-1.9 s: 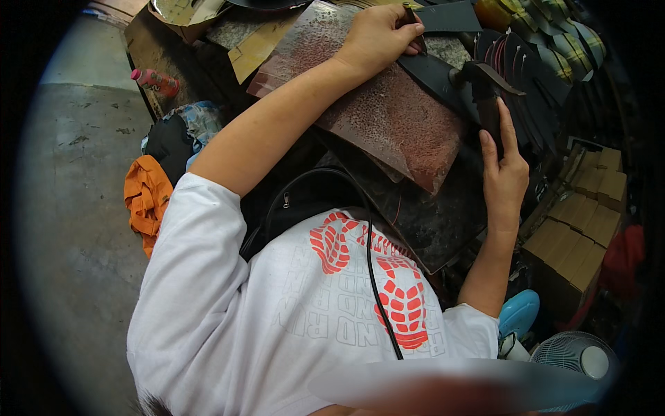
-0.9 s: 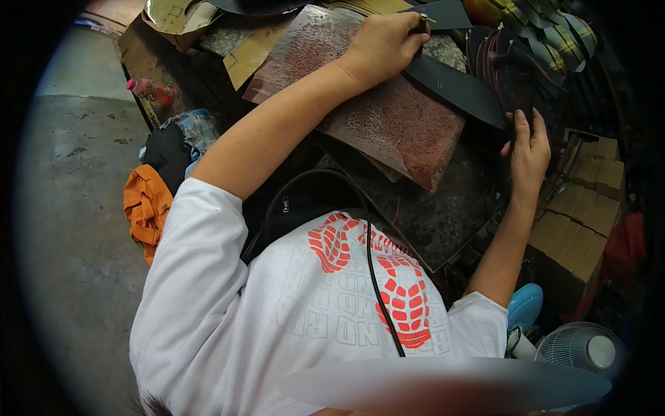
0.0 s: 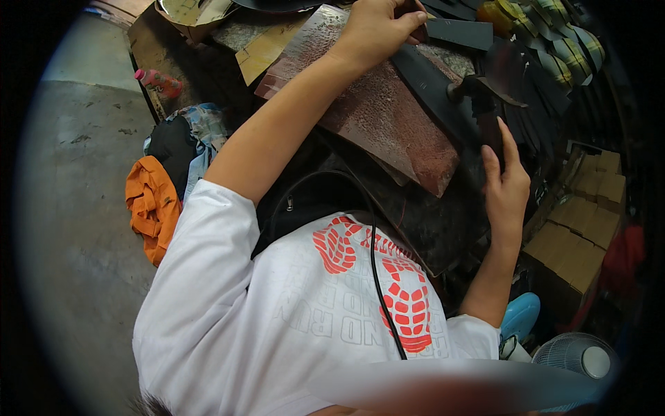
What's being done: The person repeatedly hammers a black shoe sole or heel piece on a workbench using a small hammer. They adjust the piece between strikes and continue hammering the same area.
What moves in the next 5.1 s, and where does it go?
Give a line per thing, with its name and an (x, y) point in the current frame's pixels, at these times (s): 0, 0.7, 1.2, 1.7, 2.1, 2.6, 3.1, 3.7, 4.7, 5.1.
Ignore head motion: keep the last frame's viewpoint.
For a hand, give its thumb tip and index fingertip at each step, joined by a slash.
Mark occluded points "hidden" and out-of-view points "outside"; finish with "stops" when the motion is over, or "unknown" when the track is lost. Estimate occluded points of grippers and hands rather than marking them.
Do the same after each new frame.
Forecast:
small claw hammer: (485, 114) (483, 107) (498, 82) (484, 104) (588, 167) (488, 110) (607, 192) (602, 185) (615, 245) (492, 113)
metal hole punch: (417, 17) (407, 31) (439, 42) (413, 33) (446, 42) (418, 36) (444, 40) (452, 51) (431, 40) (422, 37)
black U-shaped shoe upper: (422, 77) (422, 78) (441, 91) (424, 79) (444, 94) (425, 82) (440, 92) (446, 96) (437, 88) (428, 83)
left hand: (421, 15)/(422, 17) (412, 31)/(411, 34) (442, 51)/(436, 44) (413, 31)/(410, 37) (445, 54)/(440, 49) (418, 36)/(415, 40) (443, 52)/(440, 44) (448, 60)/(450, 51) (435, 46)/(435, 40) (426, 30)/(424, 38)
right hand: (485, 147)/(499, 123) (488, 144)/(501, 116) (503, 132)/(513, 107) (485, 140)/(498, 110) (559, 161)/(559, 118) (489, 141)/(505, 111) (599, 179)/(587, 153) (581, 165)/(601, 122) (642, 256)/(619, 174) (495, 146)/(511, 118)

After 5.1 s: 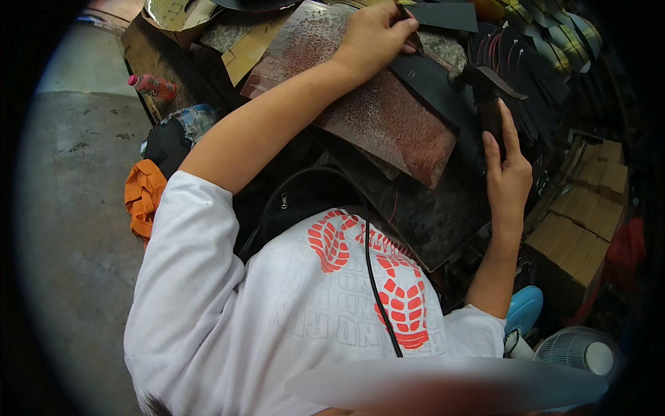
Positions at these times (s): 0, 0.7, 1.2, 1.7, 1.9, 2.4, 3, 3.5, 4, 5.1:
small claw hammer: (486, 102) (510, 92) (490, 107) (515, 98) (494, 108) (536, 107) (490, 108) (607, 187) (491, 110) (494, 117)
metal hole punch: (410, 27) (451, 47) (424, 34) (459, 52) (427, 31) (433, 35) (426, 30) (443, 37) (433, 35) (441, 39)
black U-shaped shoe upper: (419, 74) (442, 87) (424, 79) (446, 89) (429, 79) (433, 82) (429, 79) (435, 84) stops
left hand: (414, 20)/(413, 27) (446, 54)/(453, 45) (426, 33)/(419, 39) (446, 61)/(453, 55) (434, 32)/(429, 30) (440, 45)/(436, 38) (429, 29)/(425, 36) (448, 47)/(441, 38) (438, 37)/(433, 39) (443, 39)/(435, 43)
right hand: (491, 137)/(507, 107) (506, 125)/(531, 84) (491, 144)/(506, 116) (517, 141)/(525, 114) (490, 148)/(506, 117) (536, 158)/(552, 132) (494, 143)/(513, 112) (609, 182)/(612, 148) (487, 148)/(505, 114) (489, 154)/(509, 121)

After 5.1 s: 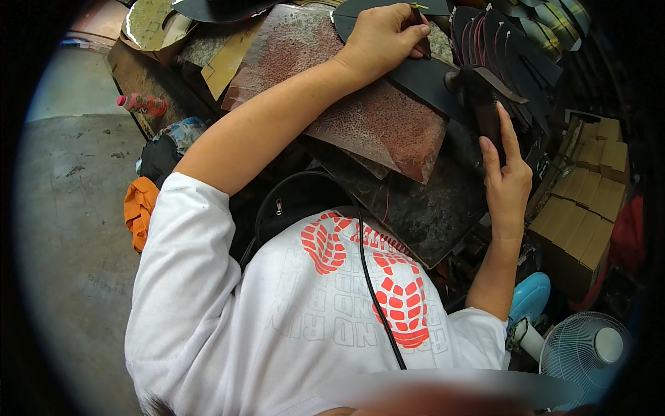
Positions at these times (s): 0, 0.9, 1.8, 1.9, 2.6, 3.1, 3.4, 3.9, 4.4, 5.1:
small claw hammer: (483, 104) (484, 105) (482, 112) (481, 112) (507, 108) (485, 112) (558, 123) (547, 115) (478, 108) (572, 129)
metal hole punch: (421, 28) (424, 29) (431, 34) (430, 34) (454, 37) (436, 33) (440, 33) (460, 44) (444, 32) (441, 34)
black U-shaped shoe upper: (418, 76) (420, 76) (420, 82) (420, 82) (435, 89) (423, 80) (428, 81) (440, 91) (426, 83) (427, 81)
left hand: (422, 28)/(415, 33) (425, 30)/(416, 34) (432, 34)/(424, 40) (433, 34)/(425, 40) (451, 49)/(455, 38) (439, 30)/(431, 38) (440, 36)/(433, 37) (455, 58)/(461, 48) (449, 43)/(442, 37) (449, 40)/(441, 37)
right hand: (481, 143)/(499, 107) (487, 144)/(504, 113) (481, 154)/(498, 120) (480, 154)/(498, 121) (495, 146)/(515, 117) (480, 153)/(499, 121) (549, 181)/(558, 155) (541, 170)/(561, 147) (473, 152)/(494, 118) (558, 184)/(567, 154)

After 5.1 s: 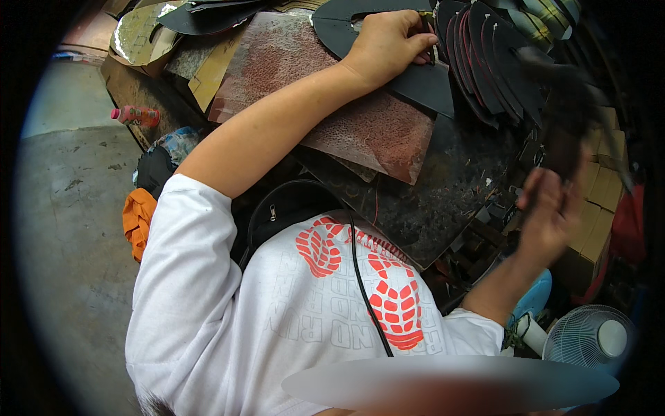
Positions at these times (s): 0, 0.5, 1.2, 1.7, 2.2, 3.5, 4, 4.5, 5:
small claw hammer: (566, 123) (508, 110) (457, 161) (457, 169) (457, 169) (457, 169) (457, 169) (474, 169) (491, 125)
metal hole punch: (428, 33) (452, 44) (406, 6) outside (329, 3) outside (339, 15) (366, 38) (370, 27)
black U-shaped shoe upper: (416, 82) (432, 94) (402, 77) (359, 34) outside hidden hidden hidden hidden
black U-shaped shoe upper: (509, 52) (509, 52) (509, 52) (509, 52) (516, 21) outside (438, 85) (437, 88) (429, 79)
left hand: (436, 39)/(428, 37) (450, 58)/(447, 49) (413, 4)/(410, 11) (310, 1)/outside (342, 13)/(332, 3) outside (342, 14)/(334, 11) (375, 47)/(371, 33) (378, 40)/(367, 28)
right hand: (554, 180)/(563, 149) (512, 153)/(533, 124) (464, 190)/(474, 165) (371, 64)/(369, 20) (504, 45)/(504, 19) outside (511, 134)/(517, 106) (482, 186)/(492, 166) (492, 145)/(508, 122)

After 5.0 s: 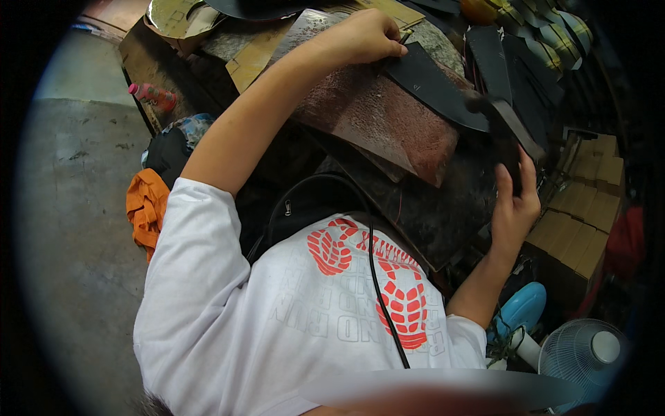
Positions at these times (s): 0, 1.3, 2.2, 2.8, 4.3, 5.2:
small claw hammer: (505, 144) (474, 111) (473, 100) (594, 176) (473, 112) (477, 111)
metal hole punch: (399, 42) (401, 25) (402, 25) (418, 29) (406, 27) (411, 32)
black U-shaped shoe upper: (447, 98) (429, 87) (432, 87) (443, 97) (433, 86) (434, 88)
left hand: (406, 55)/(396, 43) (407, 28)/(405, 25) (404, 20)/(406, 21) (420, 36)/(421, 26) (413, 30)/(411, 29) (419, 34)/(416, 31)
right hand: (501, 165)/(518, 144) (475, 141)/(491, 117) (482, 126)/(499, 99) (582, 152)/(590, 113) (476, 138)/(495, 110) (480, 139)/(498, 113)

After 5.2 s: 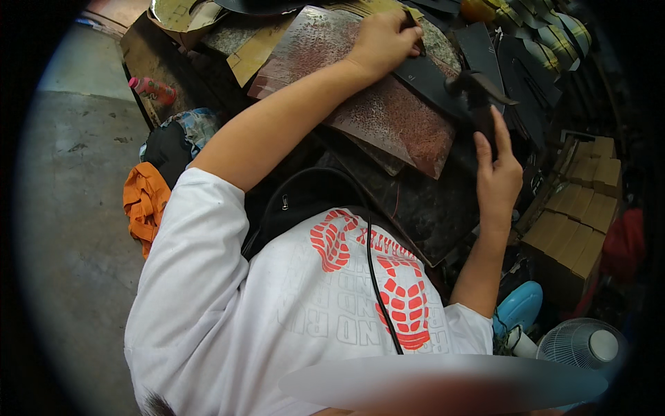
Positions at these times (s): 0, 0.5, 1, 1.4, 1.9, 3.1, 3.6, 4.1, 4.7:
small claw hammer: (480, 106) (582, 133) (479, 113) (543, 115) (486, 115) (481, 119) (602, 247) (481, 122) (601, 234)
metal hole punch: (415, 30) (425, 35) (418, 32) (431, 38) (425, 37) (428, 39) (450, 44) (427, 36) (437, 42)
black U-shaped shoe upper: (435, 86) (447, 98) (437, 90) (447, 97) (441, 91) (437, 88) (453, 98) (439, 87) (450, 96)
left hand: (422, 32)/(420, 30) (431, 44)/(427, 38) (423, 33)/(422, 36) (436, 47)/(433, 37) (431, 41)/(429, 38) (433, 43)/(428, 44) (447, 56)/(445, 47) (430, 34)/(431, 40) (443, 53)/(439, 46)
right hand: (481, 136)/(498, 111) (564, 171)/(574, 144) (478, 144)/(498, 117) (539, 159)/(553, 139) (480, 148)/(498, 122) (476, 151)/(496, 125) (610, 228)/(604, 173) (475, 155)/(496, 129) (607, 242)/(603, 199)

